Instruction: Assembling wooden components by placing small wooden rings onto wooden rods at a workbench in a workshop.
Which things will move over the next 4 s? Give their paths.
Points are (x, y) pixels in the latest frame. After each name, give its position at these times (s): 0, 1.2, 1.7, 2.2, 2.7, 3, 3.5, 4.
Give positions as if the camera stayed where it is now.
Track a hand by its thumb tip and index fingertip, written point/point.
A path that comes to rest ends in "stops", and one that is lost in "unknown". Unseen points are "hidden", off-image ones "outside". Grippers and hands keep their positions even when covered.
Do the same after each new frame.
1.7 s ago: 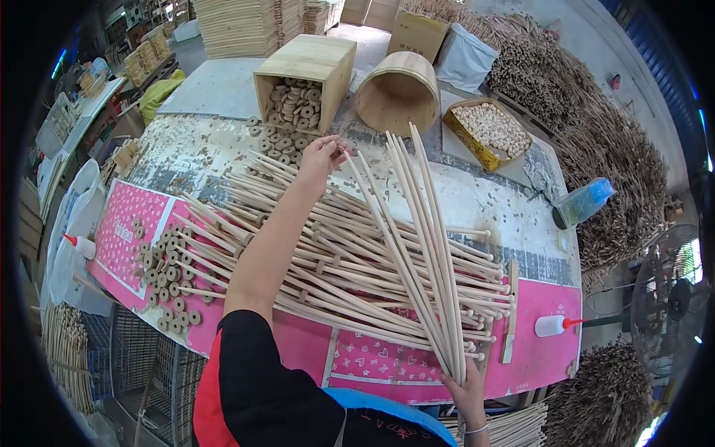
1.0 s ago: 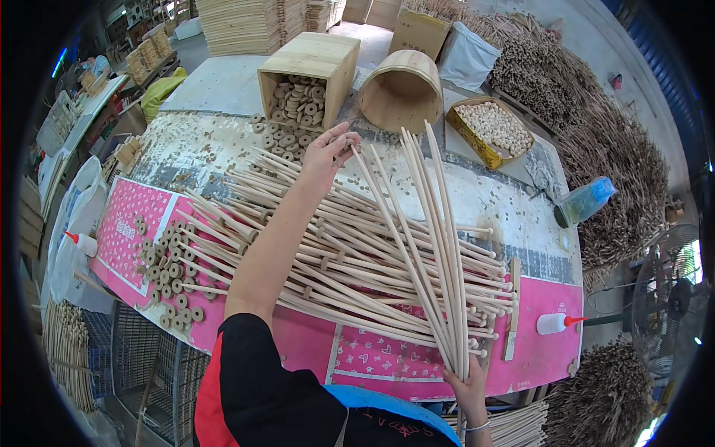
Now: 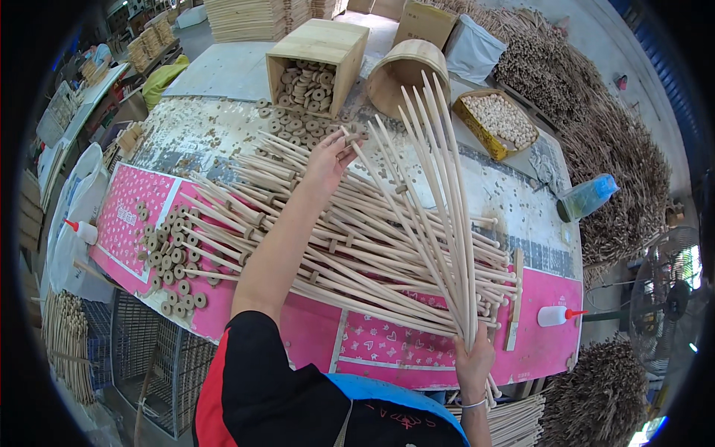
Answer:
bundle of wooden rods: (442, 223) (498, 226) (479, 223) (467, 226) (464, 226) (459, 224) (451, 228) (447, 229)
small wooden ring: (351, 137) (459, 191) (428, 195) (402, 200) (399, 200) (396, 201) (390, 203) (385, 207)
small wooden ring: hidden (403, 128) (419, 108) (391, 107) (392, 107) (392, 113) (392, 123) hidden
left hand: (341, 136)/(350, 130) (402, 136)/(403, 127) (417, 107)/(417, 109) (394, 103)/(390, 111) (391, 108)/(396, 110) (389, 109)/(396, 114) (397, 121)/(391, 130) (391, 130)/(384, 126)
right hand: (458, 337)/(471, 328) (491, 340)/(504, 328) (486, 342)/(500, 329) (480, 347)/(494, 335) (476, 349)/(490, 338) (479, 348)/(493, 337) (483, 345)/(495, 330) (483, 345)/(495, 330)

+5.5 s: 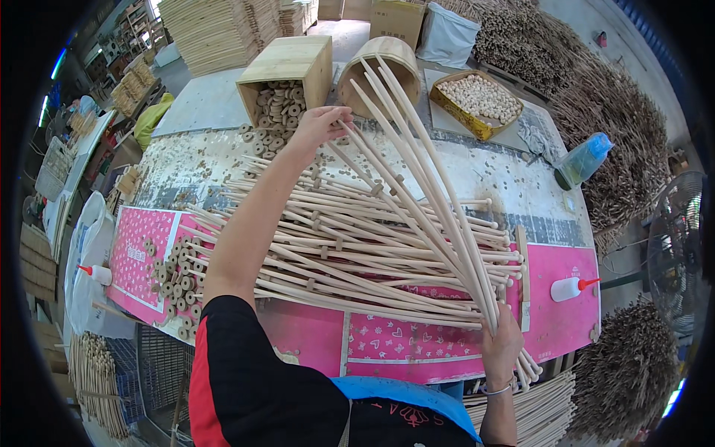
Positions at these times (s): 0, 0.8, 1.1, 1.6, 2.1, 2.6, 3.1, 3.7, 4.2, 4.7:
bundle of wooden rods: (445, 212) (482, 206) (481, 207) (481, 201) (456, 204) (439, 214) (437, 219) (432, 219) (434, 219) (426, 211)
small wooden ring: (377, 190) (427, 175) (428, 175) (425, 174) (394, 185) hidden hidden hidden hidden hidden
small wooden ring: (342, 121) (426, 144) (429, 145) (426, 144) (394, 151) (368, 160) (364, 164) (357, 165) (352, 164) (347, 163)
small wooden ring: hidden hidden hidden (330, 119) (366, 81) (362, 90) (363, 90) (361, 101) (390, 143) (339, 81)
left hand: (339, 109)/(349, 110) (389, 115)/(389, 114) (326, 134)/(337, 128) (330, 126)/(332, 121) (364, 73)/(370, 77) (360, 93)/(366, 91) (360, 94)/(367, 92) (357, 104)/(364, 98) (382, 145)/(382, 147) (325, 73)/(324, 63)
right hand: (487, 323)/(497, 308) (506, 315)/(518, 303) (505, 314)/(517, 298) (501, 311)/(513, 297) (485, 326)/(499, 311) (472, 341)/(485, 326) (467, 346)/(482, 330) (464, 343)/(478, 327) (462, 334)/(476, 316) (463, 334)/(478, 322)

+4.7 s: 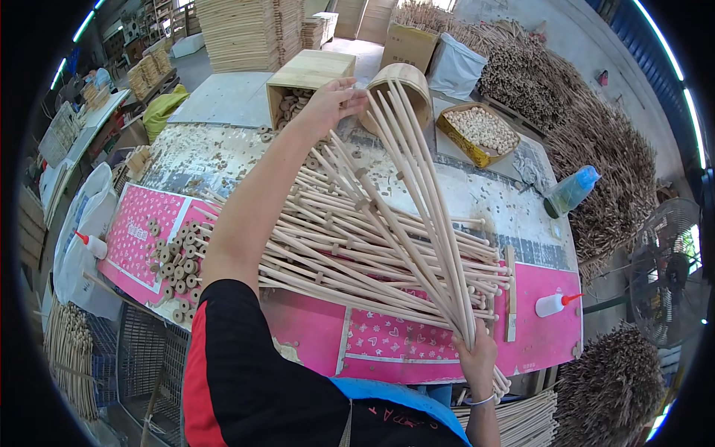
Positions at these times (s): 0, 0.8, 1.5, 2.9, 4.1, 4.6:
bundle of wooden rods: (428, 223) (429, 226) (480, 220) stops
small wooden ring: (361, 173) (360, 170) (436, 162) (440, 172) (443, 171) (445, 169)
small wooden ring: (364, 98) (378, 126) (476, 169) (477, 180) stops
left hand: (355, 89)/(353, 80) (387, 118)/(349, 86) (327, 121)/(333, 118) (332, 143)/(339, 139) (345, 155)/(349, 148) (358, 156)/(362, 150)
right hand: (455, 337)/(469, 326) (454, 330)/(467, 320) (490, 328)/(504, 313) (485, 325)/(497, 316) stops

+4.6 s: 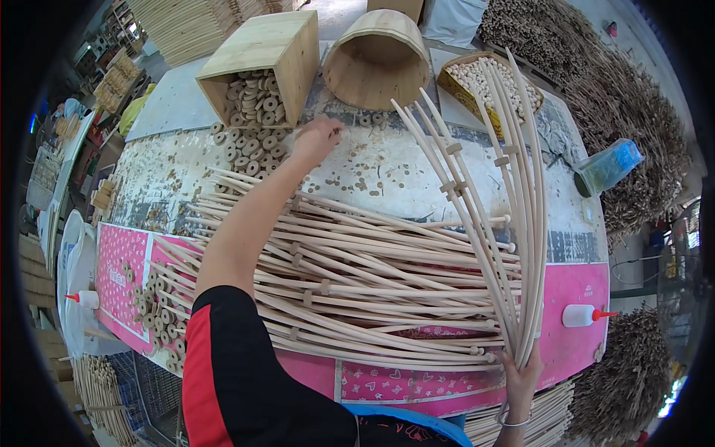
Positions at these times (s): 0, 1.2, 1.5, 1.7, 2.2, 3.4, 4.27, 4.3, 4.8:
bundle of wooden rods: (505, 223) (503, 223) (482, 229) (464, 236) (426, 240) (406, 246) (410, 237) (414, 236) (398, 279)
small wooden ring: (454, 148) (443, 150) (403, 155) (379, 170) hidden hidden hidden hidden hidden
small wooden ring: (502, 161) (492, 161) (462, 149) (434, 155) (382, 174) hidden hidden hidden hidden
handful of wooden rings: (334, 132) (341, 95) (368, 75) (352, 65) (302, 61) hidden (203, 103) (201, 97) hidden
left hand: (337, 138)/(342, 128) (341, 77)/(346, 86) (377, 54)/(387, 61) (365, 43)/(373, 50) (303, 40)/(314, 50) (297, 100)/(270, 57) (213, 71)/(224, 73) (203, 71)/(216, 71) (256, 75)/(268, 70)
right hand: (505, 352)/(519, 340) (499, 358)/(515, 341) (490, 364)/(509, 344) (490, 370)/(506, 353) (482, 375)/(495, 361) (467, 366)/(479, 352) (465, 379)/(480, 352) (465, 382)/(479, 352) (447, 431)/(441, 413)

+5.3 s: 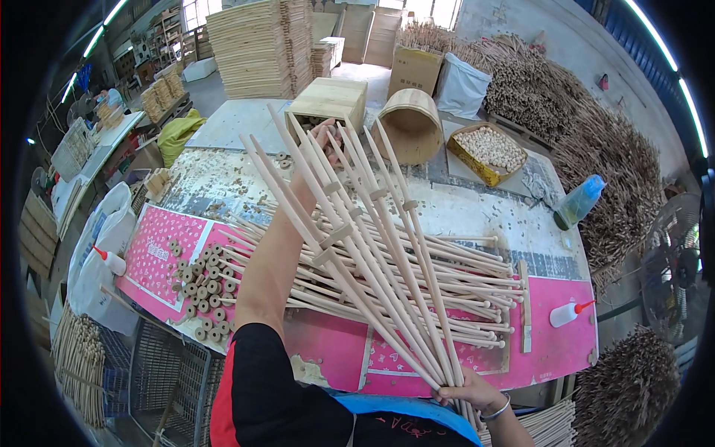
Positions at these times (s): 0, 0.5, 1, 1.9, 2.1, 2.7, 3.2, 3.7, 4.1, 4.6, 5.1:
handful of wooden rings: hidden hidden (333, 191) hidden hidden hidden hidden hidden hidden hidden (296, 184)
left hand: (322, 128)/(333, 122) (337, 136)/(347, 134) (340, 178)/(348, 173) (325, 122)/(324, 120) (328, 126)/(336, 123) (329, 128)/(341, 128) (347, 145)/(355, 148) (339, 149)/(356, 140) (321, 144)/(346, 151) (333, 199)/(344, 195) (294, 180)/(294, 166)
right hand: (438, 392)/(432, 382) (434, 392)/(429, 384) (435, 389)/(430, 378) (437, 398)/(429, 386) (436, 399)/(427, 386) (435, 400)/(427, 391) (437, 397)/(427, 387) (442, 398)/(428, 387) (437, 401)/(423, 391) (428, 392)/(415, 384) (432, 379)/(430, 369)

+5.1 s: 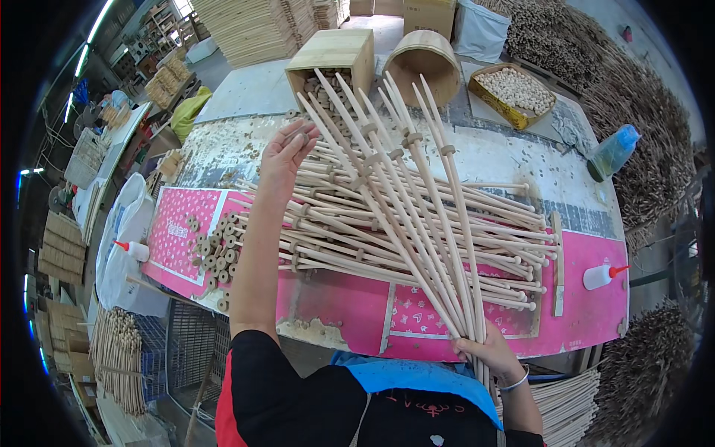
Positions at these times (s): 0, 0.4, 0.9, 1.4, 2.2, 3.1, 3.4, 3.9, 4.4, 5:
bundle of wooden rods: (422, 218) (442, 215) (421, 151) (403, 150) (390, 227) hidden hidden hidden hidden hidden
handful of wooden rings: (302, 139) (310, 159) hidden hidden hidden hidden hidden hidden hidden hidden
left hand: (299, 134)/(298, 120) (306, 152)/(312, 139) (305, 203)/(317, 199) (289, 197)/(297, 190) (368, 274)/(377, 265) (401, 301)/(411, 292) (355, 267)/(360, 261) (224, 211)/(220, 195) (230, 208)/(223, 195) (320, 235)/(329, 240)
right hand: (456, 343)/(456, 331) (473, 334)/(475, 315) (493, 249)/(498, 224) (485, 235)/(486, 197) (466, 271)/(469, 216) (462, 270)/(462, 254) (436, 246)/(437, 238) (448, 260)/(445, 253) (453, 264)/(449, 256) (439, 256)/(437, 246)

